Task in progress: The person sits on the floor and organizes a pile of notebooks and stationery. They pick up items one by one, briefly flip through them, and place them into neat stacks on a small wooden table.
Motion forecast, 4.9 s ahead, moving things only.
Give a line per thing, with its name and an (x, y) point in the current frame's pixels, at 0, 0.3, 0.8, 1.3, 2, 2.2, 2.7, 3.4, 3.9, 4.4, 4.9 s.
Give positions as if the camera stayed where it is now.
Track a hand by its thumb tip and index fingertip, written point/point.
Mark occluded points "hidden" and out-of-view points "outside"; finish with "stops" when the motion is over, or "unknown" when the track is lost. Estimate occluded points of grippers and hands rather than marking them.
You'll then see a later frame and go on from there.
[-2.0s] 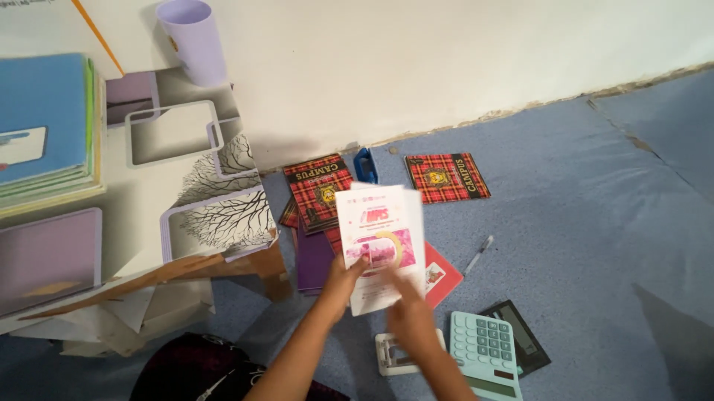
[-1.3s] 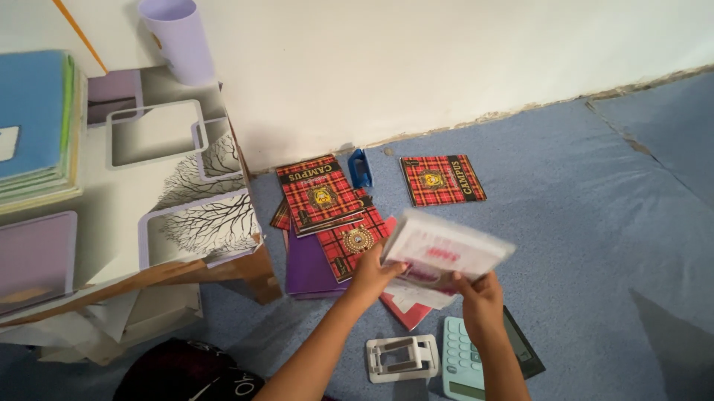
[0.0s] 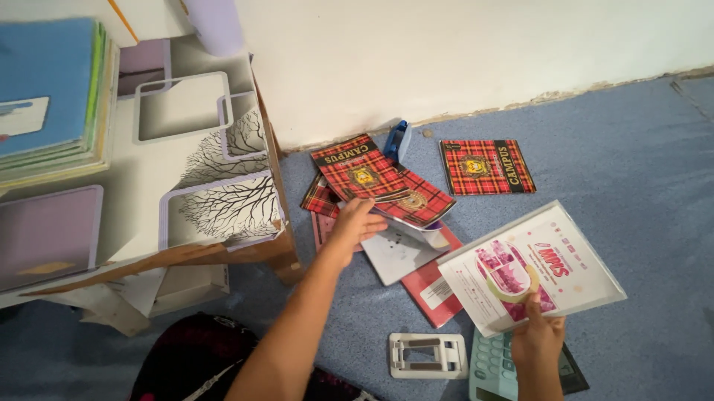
white MPLS booklets: (531, 271) (529, 267) (540, 265) (588, 272) (457, 238) (445, 275) (354, 110) (110, 81) (81, 87) (69, 89) (72, 87)
pink notebook: (324, 231) (334, 232) (335, 209) (442, 228) (407, 257) stops
purple notebook: (404, 223) (378, 231) stops
left hand: (371, 203)/(374, 204) (342, 238)/(326, 233) (340, 209)/(329, 202) (394, 243)/(404, 234) (404, 244)/(399, 222) (390, 241)/(385, 218) (255, 166)/(241, 128) outside outside outside outside
right hand: (532, 293)/(543, 278) (530, 292)/(545, 279) (543, 293)/(553, 273) (584, 304)/(598, 288) (468, 261)/(466, 255) (419, 229)/(421, 224) (296, 156)/(310, 149) (76, 99)/(101, 64) (4, 157)/(71, 75) (41, 146)/(72, 80) (51, 98)/(91, 77)

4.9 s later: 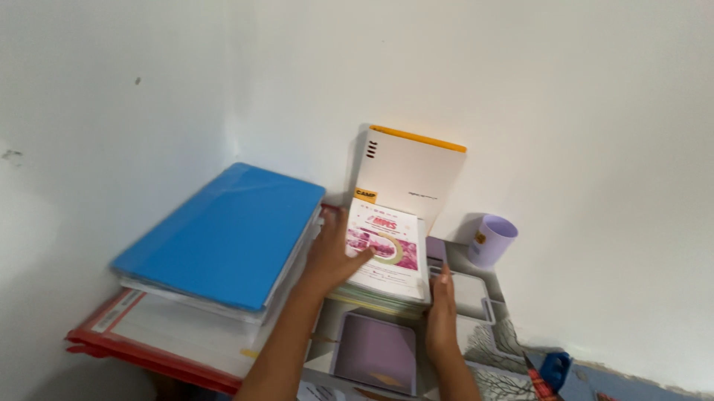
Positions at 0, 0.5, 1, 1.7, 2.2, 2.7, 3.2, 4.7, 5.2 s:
white MPLS booklets: (386, 247) (363, 239) (363, 239) (363, 239) (363, 239) (363, 239) hidden hidden hidden
pink notebook: outside outside outside outside outside (440, 236) (396, 225) (387, 240) (388, 241)
left hand: (374, 260)/(343, 214) (497, 328)/(510, 294) outside outside outside (408, 263)/(400, 227) (354, 244)/(348, 221) (375, 275)/(351, 234) (375, 307)/(358, 237)
right hand: (441, 278)/(439, 264) (417, 346)/(428, 313) outside outside outside (494, 288)/(488, 269) (438, 268)/(433, 256) (433, 291)/(443, 271) (402, 317)/(448, 275)

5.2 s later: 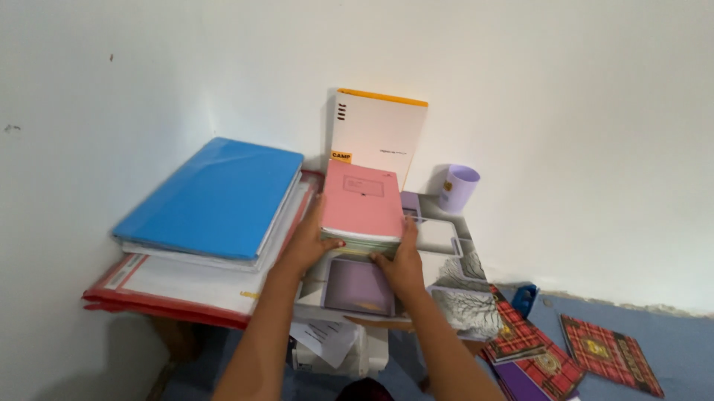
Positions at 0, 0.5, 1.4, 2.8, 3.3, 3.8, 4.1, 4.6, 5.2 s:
pink notebook: (363, 200) (326, 194) stops
purple notebook: (518, 382) (518, 382) (526, 394) outside (607, 396) outside outside stops
purple notebook with clear cover: hidden hidden outside outside outside outside outside (550, 307) outside
yellow and white booklet: hidden hidden outside outside outside outside outside outside (704, 389)
left hand: (345, 247)/(325, 187) (523, 339)/(546, 314) (508, 391)/(495, 385) outside/(524, 395) outside outside (542, 398)/outside (516, 320)/(502, 304) outside
right hand: (371, 254)/(409, 214) (528, 335)/(569, 318) outside outside outside outside outside outside outside

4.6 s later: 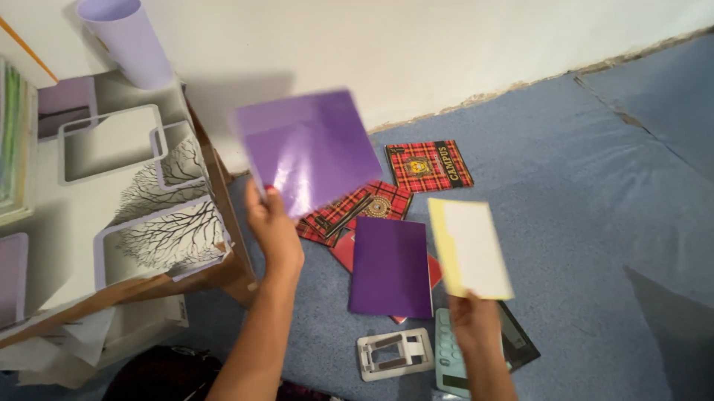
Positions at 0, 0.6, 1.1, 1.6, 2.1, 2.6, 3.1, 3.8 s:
purple notebook: (392, 268) (392, 268) (392, 268) (392, 268) (392, 268) (382, 300) (396, 229) (393, 243)
purple notebook with clear cover: (309, 151) (407, 254) (441, 246) (412, 245) (408, 230) (389, 265) (401, 257) hidden
yellow and white booklet: (470, 248) (366, 224) (366, 224) (366, 224) (366, 224) (345, 203) (400, 180) (382, 283)
left hand: (272, 188)/(260, 173) (380, 279)/(390, 272) (367, 250)/(356, 227) (380, 259)/(384, 237) (359, 247)/(365, 241) (377, 267)/(377, 261) (381, 252)/(364, 208) (364, 282)/(366, 269)
right hand: (472, 290)/(471, 280) (480, 278)/(422, 268) (449, 284)/(455, 264) (470, 232)/(478, 217) (401, 267)/(399, 242) (399, 277)/(422, 258) (422, 266)/(425, 251) (443, 294)/(437, 274)

